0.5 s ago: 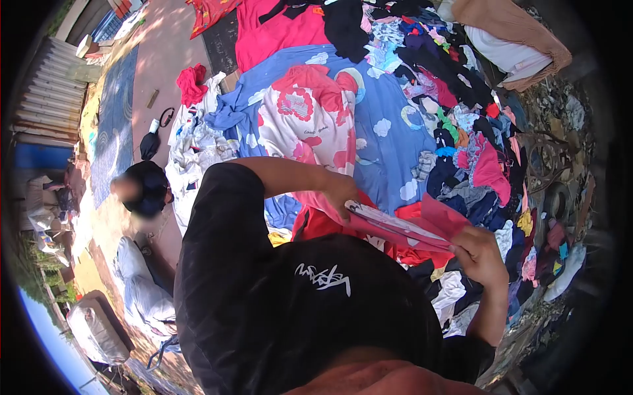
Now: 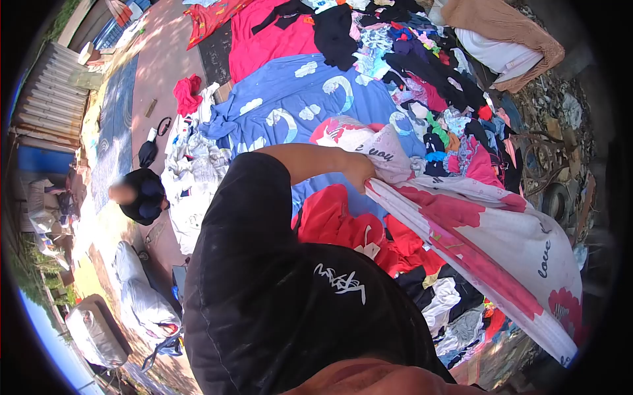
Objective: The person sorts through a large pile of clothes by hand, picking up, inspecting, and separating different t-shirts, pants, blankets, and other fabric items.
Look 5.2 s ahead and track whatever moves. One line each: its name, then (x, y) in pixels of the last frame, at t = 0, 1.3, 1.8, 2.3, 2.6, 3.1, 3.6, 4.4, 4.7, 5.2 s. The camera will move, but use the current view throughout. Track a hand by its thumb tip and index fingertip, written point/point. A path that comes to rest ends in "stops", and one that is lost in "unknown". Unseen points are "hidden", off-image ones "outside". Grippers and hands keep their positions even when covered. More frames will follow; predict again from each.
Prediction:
white sheet with red rose print: (465, 232) (304, 2) outside (283, 105) (270, 122) (286, 138) (287, 147) (281, 153) stops
left hand: (361, 189)/(368, 181) (130, 7)/(128, 9) (86, 81)/(83, 91) (133, 147)/(132, 143) (147, 167)/(145, 161) (162, 181)/(163, 176) (169, 188)/(170, 185) (199, 184)/(201, 181) (224, 201)/(222, 203) (220, 219)/(218, 218)

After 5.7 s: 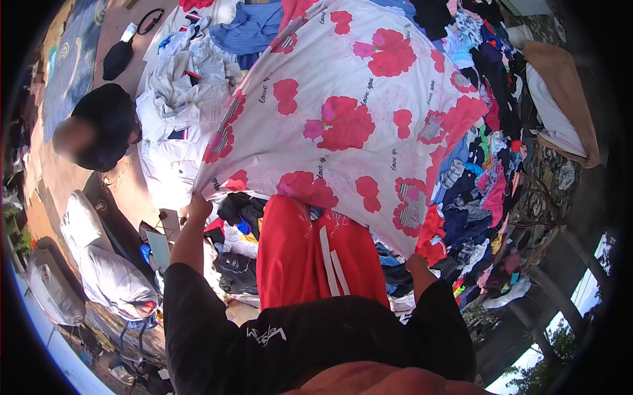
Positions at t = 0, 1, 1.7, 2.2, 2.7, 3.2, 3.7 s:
white sheet with red rose print: (346, 123) (311, 159) stops
left hand: (206, 200)/(200, 196) (323, 351)/(323, 348) (255, 308)/(258, 306) (189, 318)/(190, 317) (105, 158)/(104, 153) (102, 180)/(104, 178) (111, 196)/(112, 195)
right hand: (409, 267)/(413, 264) (417, 205)/(417, 205) (297, 184)/(301, 177) (90, 201)/(94, 195) (101, 277)/(102, 274) (115, 292)/(116, 290) (128, 316)/(128, 314)

